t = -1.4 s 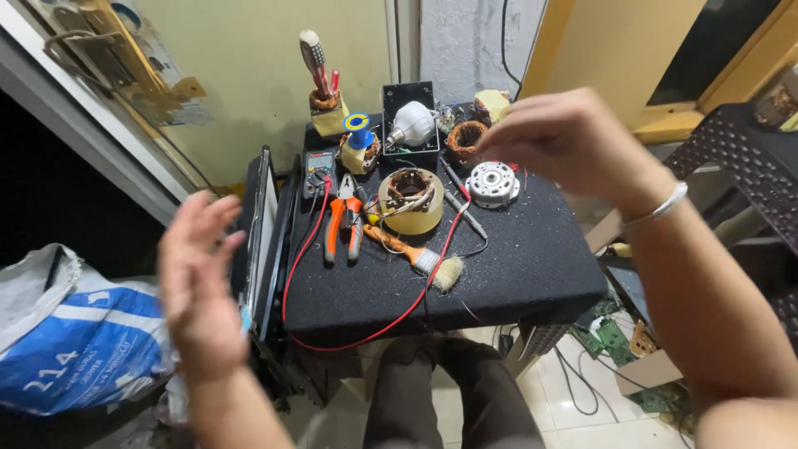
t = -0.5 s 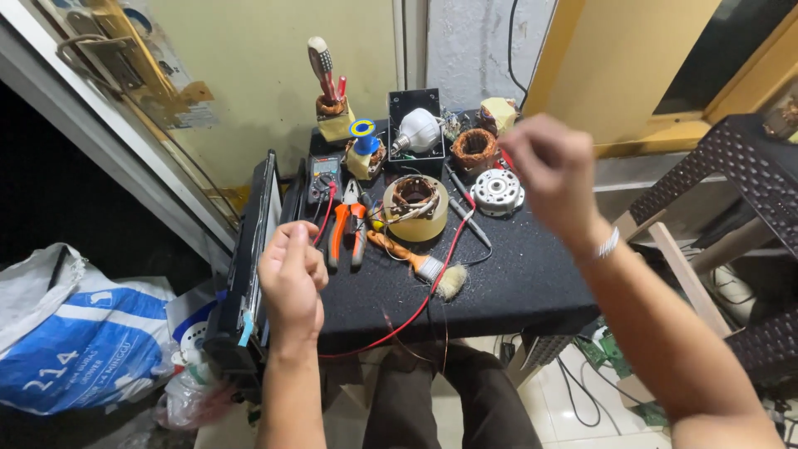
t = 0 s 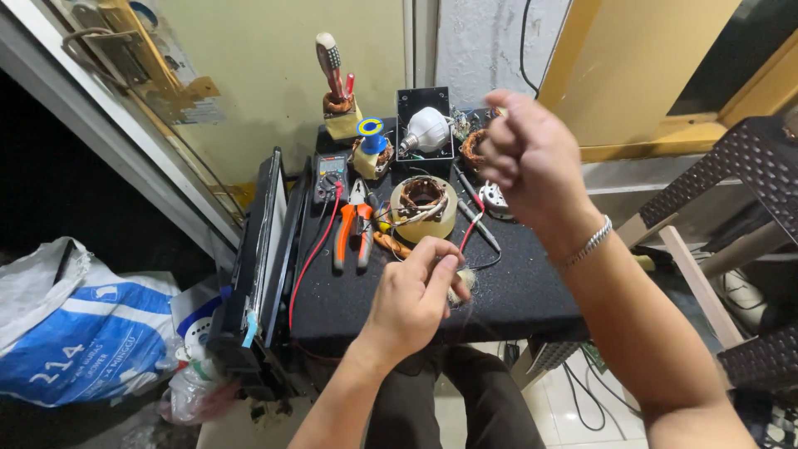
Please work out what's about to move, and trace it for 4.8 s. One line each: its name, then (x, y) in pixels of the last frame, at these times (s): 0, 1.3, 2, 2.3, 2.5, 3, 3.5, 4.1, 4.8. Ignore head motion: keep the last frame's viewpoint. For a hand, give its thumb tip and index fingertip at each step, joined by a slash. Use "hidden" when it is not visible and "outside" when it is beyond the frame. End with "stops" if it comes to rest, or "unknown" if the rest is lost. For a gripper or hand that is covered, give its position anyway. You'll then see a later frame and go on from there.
thin copper wire strand: (474, 268) (450, 301) (441, 304) (441, 209) (441, 208) (438, 210) (432, 208) (437, 186) hidden
left hand: (451, 261)/(464, 264) (418, 192)/(424, 185) (427, 198)/(428, 187) (424, 201)/(428, 191) (417, 198)/(421, 199) (427, 193)/(424, 197) (419, 176)/(415, 183) (431, 179)/(430, 191) (334, 144)/(354, 134)
right hand: (513, 100)/(489, 97) (453, 193)/(471, 209) (442, 203)/(459, 213) (441, 210)/(460, 224) (441, 209)/(456, 224) (442, 207)/(457, 222) (444, 215)/(432, 207) (441, 192)/(434, 193) (582, 111)/(572, 127)

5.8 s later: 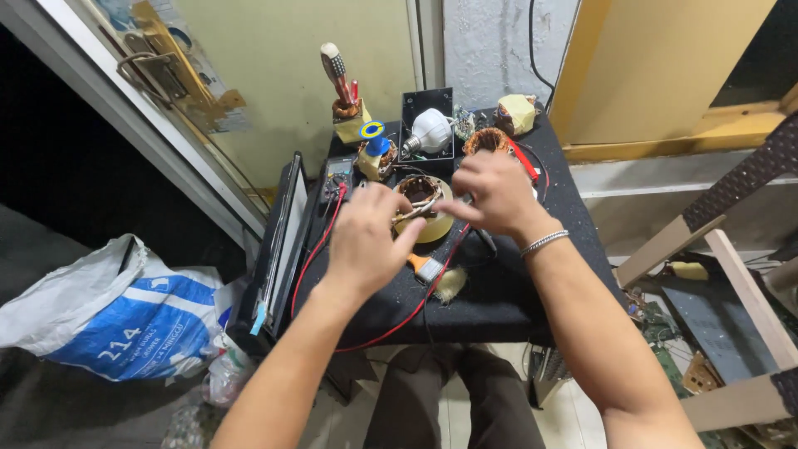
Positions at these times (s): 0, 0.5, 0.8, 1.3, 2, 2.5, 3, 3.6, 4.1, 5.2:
small motor stator with white leads: (419, 196) (425, 197) (429, 198) (436, 199) (424, 196) (416, 194) stops
thin copper wire strand: hidden hidden hidden hidden hidden hidden (438, 162) (461, 148) (537, 151) hidden
left hand: (422, 225)/(405, 209) (442, 194)/(433, 191) (444, 184)/(437, 183) (437, 176)/(434, 179) (452, 189)/(442, 171) (365, 177)/(343, 155) (352, 181)/(352, 200) (332, 148)/(357, 111) (328, 133)/(341, 130) (404, 204)/(398, 164)
right hand: (433, 205)/(464, 194) (517, 129)/(502, 154) (565, 109)/(545, 128) (568, 108)/(557, 124) (483, 145)/(474, 146) (509, 124)/(496, 138) (553, 104)/(543, 121) (514, 126)/(512, 142) (646, 103)/(615, 105) (513, 126)/(494, 131)

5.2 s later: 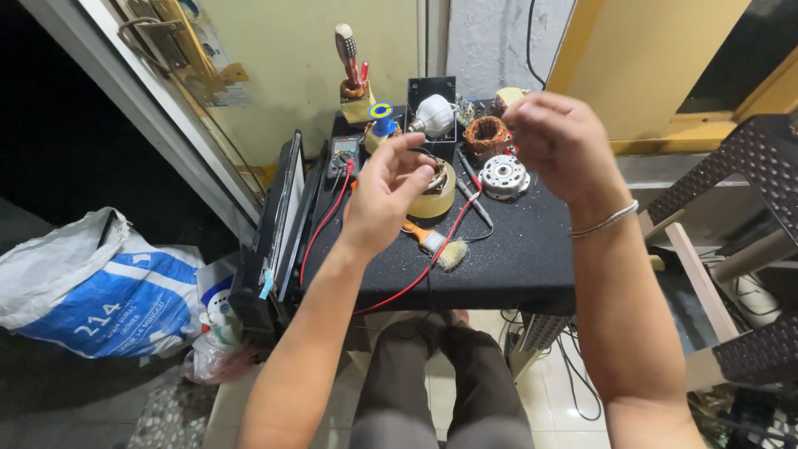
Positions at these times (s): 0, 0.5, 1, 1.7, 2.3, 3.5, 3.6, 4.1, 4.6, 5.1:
small motor stator with white leads: (433, 176) (433, 176) (433, 176) (433, 176) (425, 172) (429, 160) stops
thin copper wire strand: hidden hidden hidden hidden (451, 227) hidden hidden hidden (522, 87) (456, 119)
left hand: (430, 173)/(424, 138) (426, 185)/(428, 160) (491, 154)/(486, 161) (453, 174)/(453, 161) (432, 182)/(432, 177) (413, 109)/(419, 118) (389, 86)/(397, 95) (314, 90)/(337, 98) (322, 95)/(286, 95) (454, 124)/(458, 113)

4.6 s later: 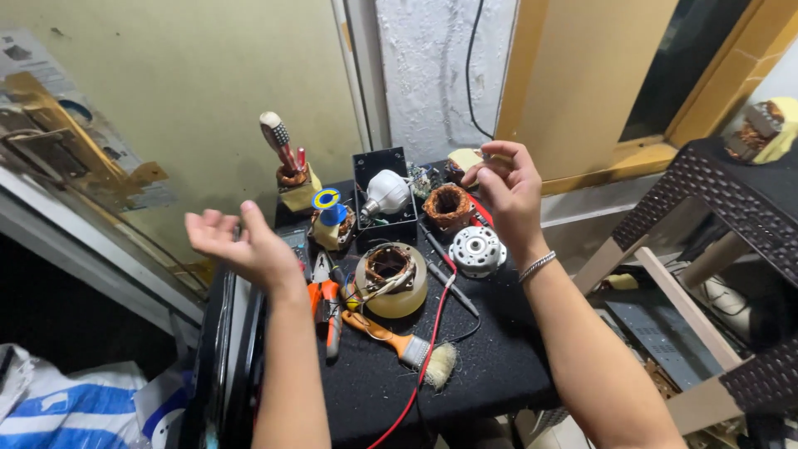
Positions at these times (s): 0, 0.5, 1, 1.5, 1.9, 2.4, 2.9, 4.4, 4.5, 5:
thin copper wire strand: (479, 166) (413, 214) (394, 208) (384, 206) (363, 208) (377, 209) (404, 219) (402, 219) (405, 215) hidden
left hand: (246, 205)/(199, 214) (412, 221)/(414, 209) (386, 215)/(391, 212) (374, 211)/(376, 206) (347, 207)/(358, 213) (367, 213)/(376, 213) (402, 226)/(405, 225) (399, 224)/(402, 224) (399, 222)/(400, 221) (396, 217)/(395, 215)
right hand: (480, 173)/(484, 148) (424, 215)/(419, 199) (480, 172)/(472, 168) (439, 192)/(435, 167) (484, 163)/(468, 150) (456, 185)/(472, 154) (407, 219)/(405, 220) (406, 216)/(399, 216) (414, 208)/(407, 209) (420, 206)/(426, 174)

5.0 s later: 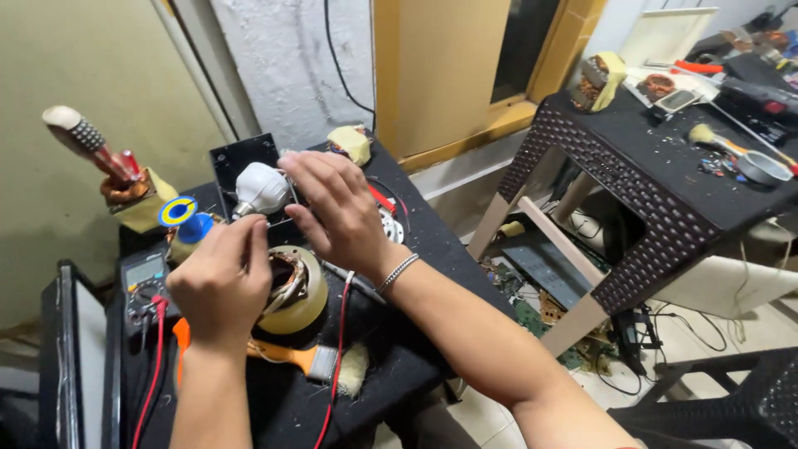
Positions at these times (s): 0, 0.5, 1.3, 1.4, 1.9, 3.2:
small motor stator with white leads: (232, 304) (232, 304) (232, 304) (232, 304) (232, 304) (271, 312)
thin copper wire strand: hidden hidden (255, 234) (254, 234) (247, 219) hidden
left hand: (262, 221)/(261, 219) (275, 225)/(277, 233) (229, 219)/(237, 230) (225, 220)/(231, 232) (192, 220)/(218, 221) (276, 297)/(272, 292)
right hand: (285, 204)/(281, 166) (276, 211)/(267, 213) (270, 224)/(262, 237) (274, 223)/(264, 234) (280, 212)/(274, 214) (410, 250)/(412, 260)

